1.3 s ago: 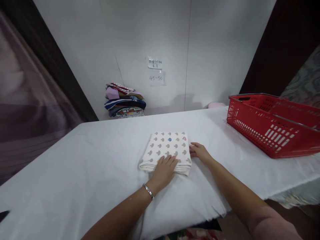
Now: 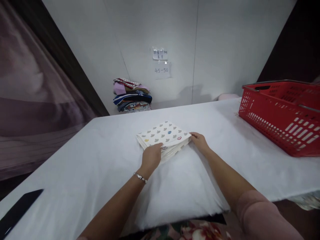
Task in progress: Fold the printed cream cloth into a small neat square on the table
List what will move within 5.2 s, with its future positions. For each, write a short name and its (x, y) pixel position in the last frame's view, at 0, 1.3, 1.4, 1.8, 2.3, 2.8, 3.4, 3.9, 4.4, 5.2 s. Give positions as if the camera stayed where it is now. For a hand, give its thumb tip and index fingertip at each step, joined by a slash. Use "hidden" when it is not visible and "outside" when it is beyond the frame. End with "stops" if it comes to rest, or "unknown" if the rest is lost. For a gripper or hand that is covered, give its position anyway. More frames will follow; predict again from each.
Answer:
left hand: (159, 148)/(163, 144) (178, 137)/(179, 135) (179, 137)/(180, 136) (163, 129)/(162, 129) (162, 124)/(161, 124) (170, 120)/(165, 123) (169, 120)/(164, 122) (179, 137)/(178, 132) (182, 148)/(182, 136) (173, 143)/(177, 135)

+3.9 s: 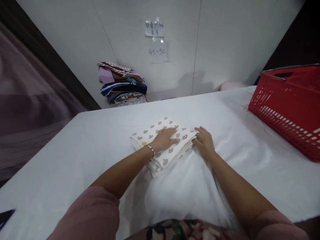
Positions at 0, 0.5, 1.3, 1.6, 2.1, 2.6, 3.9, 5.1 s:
left hand: (180, 140)/(179, 132) (185, 156)/(185, 139) (174, 148)/(178, 137) (174, 149)/(183, 140) (179, 149)/(180, 145) (178, 147)/(179, 146) (177, 143)/(179, 142) (167, 155)/(177, 145)
right hand: (194, 138)/(192, 139) (192, 140)/(188, 137) (188, 142)/(186, 142) (187, 142)/(185, 142) (188, 143)/(184, 142) (191, 143)/(186, 140) (185, 146)/(182, 146) (179, 152)/(178, 153)

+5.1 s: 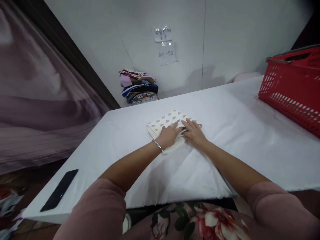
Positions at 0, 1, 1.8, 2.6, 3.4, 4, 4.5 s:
left hand: (174, 136)/(183, 129) (168, 137)/(178, 128) (173, 143)/(180, 132) (173, 137)/(176, 132) (174, 133)/(174, 128) (173, 133)/(174, 129) (173, 130)/(172, 130)
right hand: (185, 134)/(184, 136) (181, 140)/(181, 140) (182, 136)/(180, 138) (197, 129)/(195, 129) (198, 128)/(200, 122) (196, 129)/(196, 125) (195, 129)/(195, 124)

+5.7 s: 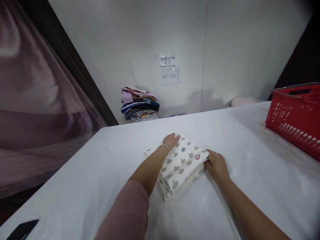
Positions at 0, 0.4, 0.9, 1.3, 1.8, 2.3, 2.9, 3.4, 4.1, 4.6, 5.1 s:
printed cream cloth: (178, 162) (180, 158) (178, 158) (177, 158) stops
left hand: (180, 136)/(176, 137) (180, 133)/(176, 135) (178, 137)/(172, 140) (179, 139)/(174, 136) (187, 162)/(189, 153) (183, 181)/(189, 168) (188, 174)/(186, 166) (189, 172)/(185, 165) (186, 169)/(183, 166) (185, 167)/(182, 167) (185, 167)/(182, 167)
right hand: (207, 160)/(202, 156) (210, 156)/(204, 152) (209, 157)/(202, 150) (209, 158)/(203, 152) (210, 158)/(204, 154) (209, 159)/(202, 154) (209, 158)/(204, 157) (208, 159)/(204, 157) (207, 158)/(205, 159) (203, 167)/(198, 168) (197, 172)/(190, 169)

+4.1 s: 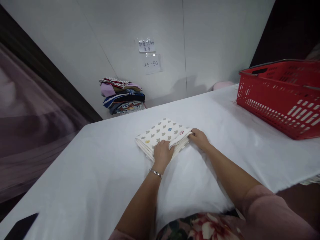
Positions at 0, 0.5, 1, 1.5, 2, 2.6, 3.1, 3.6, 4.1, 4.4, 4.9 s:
left hand: (173, 146)/(170, 145) (171, 144)/(170, 145) (172, 144)/(169, 145) (172, 144)/(170, 145) (168, 144)/(172, 139) (173, 148)/(174, 144) (171, 147)/(173, 145) (176, 150)/(175, 148) (156, 134)/(151, 130) (159, 134)/(153, 129) (167, 139)/(165, 132)
right hand: (190, 135)/(189, 136) (186, 142)/(182, 143) (182, 147)/(176, 145) (180, 147)/(175, 146) (179, 146)/(175, 146) (178, 146)/(174, 146) (179, 146)/(176, 146) (179, 148)/(176, 150) (178, 148)/(176, 152) (181, 149)/(176, 150) (181, 151)/(175, 151)

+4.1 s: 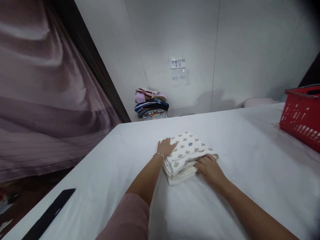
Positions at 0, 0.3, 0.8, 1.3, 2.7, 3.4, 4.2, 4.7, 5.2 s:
left hand: (176, 145)/(171, 139) (178, 145)/(174, 138) (187, 152)/(185, 144) (189, 166)/(188, 158) (176, 173)/(185, 162) (172, 170)/(180, 166) (169, 182)/(178, 173) (161, 158)/(164, 157) (164, 150)/(162, 150)
right hand: (198, 166)/(195, 169) (201, 167)/(195, 167) (200, 169)/(194, 168) (192, 171)/(187, 168) (193, 174)/(186, 169) (192, 174)/(186, 169) (194, 176)/(187, 171) (193, 176)/(187, 175) (190, 180)/(183, 177)

